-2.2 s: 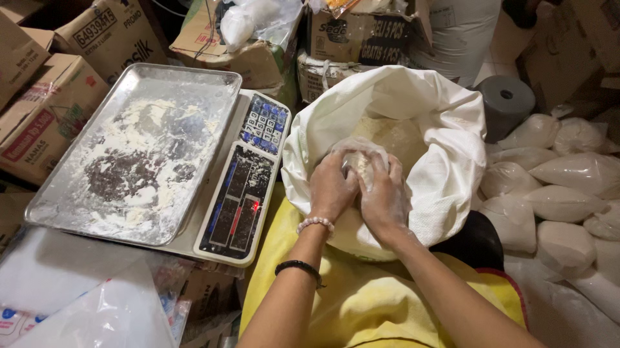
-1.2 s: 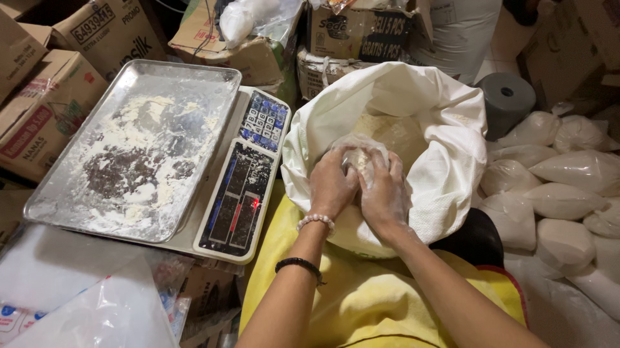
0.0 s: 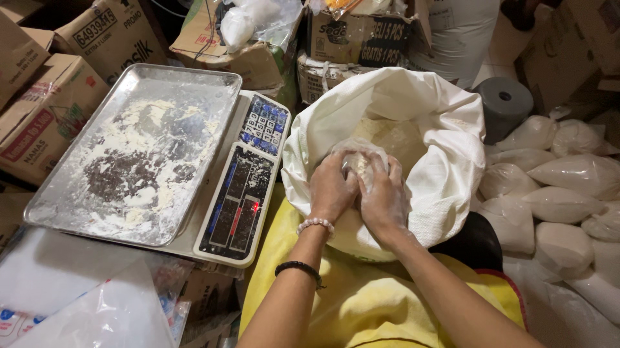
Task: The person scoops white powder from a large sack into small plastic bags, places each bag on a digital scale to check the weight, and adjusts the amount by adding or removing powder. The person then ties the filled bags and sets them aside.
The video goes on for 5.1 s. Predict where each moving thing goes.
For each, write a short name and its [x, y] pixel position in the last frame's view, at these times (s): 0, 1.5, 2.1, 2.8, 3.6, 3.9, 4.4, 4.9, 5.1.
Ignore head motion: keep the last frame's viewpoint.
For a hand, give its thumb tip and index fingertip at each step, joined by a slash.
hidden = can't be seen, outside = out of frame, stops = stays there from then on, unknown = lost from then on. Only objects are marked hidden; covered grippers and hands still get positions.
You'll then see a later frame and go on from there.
small clear plastic bag of white powder: [360, 166] [362, 165] [369, 160] [375, 160] [381, 140] [379, 156] [377, 164] stops
left hand: [350, 170]/[354, 151] [349, 167]/[354, 149] [354, 151]/[362, 130] [350, 146]/[358, 125] [347, 113]/[359, 81] [346, 129]/[357, 128] [364, 143]/[362, 155] [355, 127]/[364, 147] [349, 128]/[360, 142]
right hand: [357, 174]/[372, 153] [357, 172]/[372, 146] [375, 160]/[380, 124] [390, 148]/[389, 125] [425, 110]/[424, 102] [408, 152]/[404, 147] [409, 143]/[402, 132] [386, 128]/[378, 129] [363, 139]/[361, 138]

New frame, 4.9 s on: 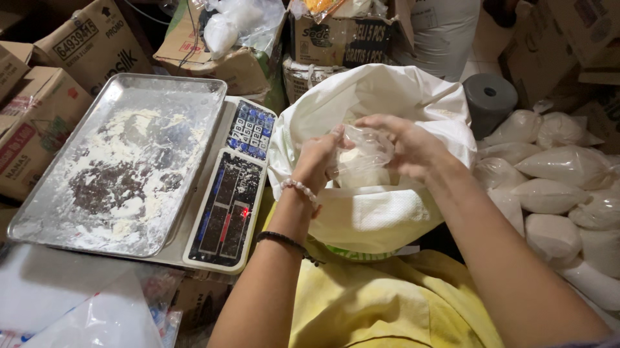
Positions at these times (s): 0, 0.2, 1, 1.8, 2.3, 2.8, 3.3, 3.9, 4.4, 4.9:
small clear plastic bag of white powder: [363, 161] [362, 163] [358, 162] [357, 153] [356, 149] [356, 148] [357, 149] [357, 154] [363, 154] [367, 148]
left hand: [340, 126]/[350, 145] [335, 127]/[346, 141] [335, 151]/[352, 131] [334, 148]/[337, 120] [330, 149]/[334, 118] [330, 145]/[335, 118] [331, 143]/[339, 117] [334, 147]/[347, 128] [343, 146]/[347, 124] [346, 135]/[350, 112]
right hand: [370, 125]/[363, 126] [347, 137]/[346, 136] [369, 172]/[375, 131] [380, 141]/[381, 119] [401, 143]/[423, 132] [396, 140]/[409, 127] [387, 153]/[401, 126] [351, 144]/[379, 126] [374, 147]/[375, 152] [384, 134]/[382, 136]

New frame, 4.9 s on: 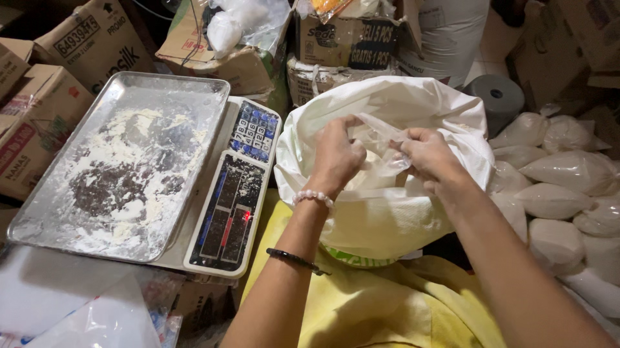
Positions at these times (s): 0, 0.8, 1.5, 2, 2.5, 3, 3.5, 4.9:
small clear plastic bag of white powder: [376, 157] [376, 137] [369, 98] [317, 78] [203, 81] [86, 108] [14, 131] [52, 177]
left hand: [355, 143]/[360, 120] [363, 92]/[372, 67] [349, 29]/outside outside outside outside outside outside
right hand: [393, 142]/[391, 144] [408, 89]/[403, 87] [404, 23]/[400, 20] outside outside outside outside outside/[18, 125]

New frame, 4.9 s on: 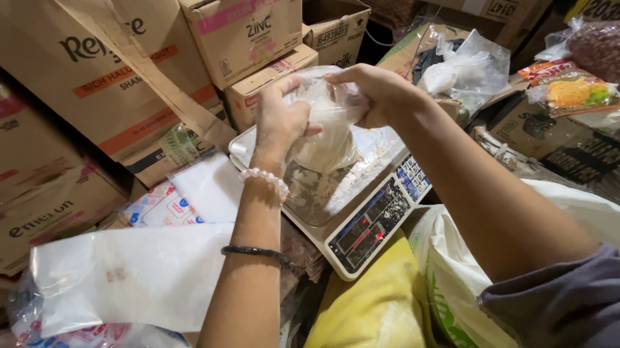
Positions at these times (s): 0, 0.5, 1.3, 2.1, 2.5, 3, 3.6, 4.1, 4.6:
small clear plastic bag of white powder: [325, 130] [337, 113] [333, 122] [330, 130] [342, 133] [341, 133] [347, 131] [362, 130] [362, 130]
left hand: [302, 105]/[308, 80] [331, 61]/[329, 33] [316, 74]/[303, 55] [315, 85]/[320, 96] [322, 88]/[331, 83] [323, 90]/[317, 72] [334, 81]/[327, 65] [354, 74]/[346, 54] [344, 62]/[337, 46]
right hand: [321, 74]/[325, 87] [351, 26]/[356, 37] [355, 102]/[337, 79] [364, 107]/[370, 100] [371, 92]/[344, 79] [367, 94]/[343, 84] [369, 54]/[357, 67] [394, 46]/[379, 57] [403, 51]/[391, 60]

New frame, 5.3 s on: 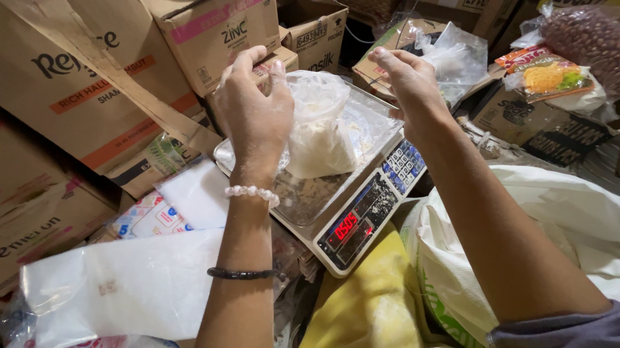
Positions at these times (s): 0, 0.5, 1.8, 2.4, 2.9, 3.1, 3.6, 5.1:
small clear plastic bag of white powder: [319, 133] [319, 133] [318, 122] [319, 117] [318, 115] [318, 114] [317, 114] [317, 143]
left hand: [275, 65]/[261, 53] [267, 63]/[253, 55] [289, 58]/[281, 62] [265, 40]/[258, 39] [255, 15]/[251, 20] [254, 15]/[252, 22] [304, 75]/[260, 48] [352, 38]/[350, 40]
right hand: [375, 53]/[372, 57] [371, 60]/[366, 66] [345, 57]/[345, 65] [364, 20]/[363, 19] [374, 7]/[371, 5] outside [364, 91]/[364, 58] [297, 109]/[296, 86]

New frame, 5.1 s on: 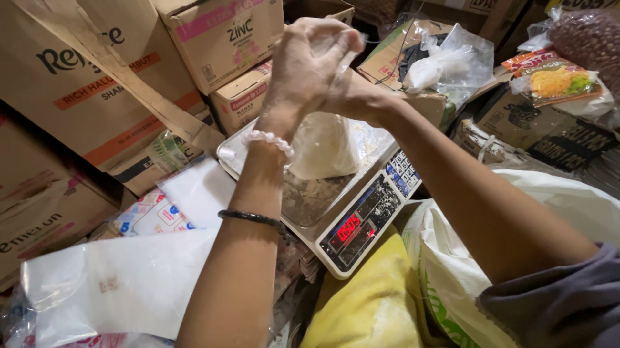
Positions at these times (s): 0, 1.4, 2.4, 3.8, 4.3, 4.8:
small clear plastic bag of white powder: [321, 143] [340, 157] [342, 159] [321, 152] [323, 156] [334, 151]
left hand: [357, 39]/[355, 41] [341, 107]/[327, 102] [342, 100]/[334, 109] [310, 83]/[314, 40] [329, 120]/[334, 116] [317, 106]/[316, 107]
right hand: [301, 109]/[301, 86] [241, 61]/[255, 75] [347, 111]/[364, 121] [326, 80]/[323, 72] [336, 92]/[335, 85] [337, 80]/[334, 83]

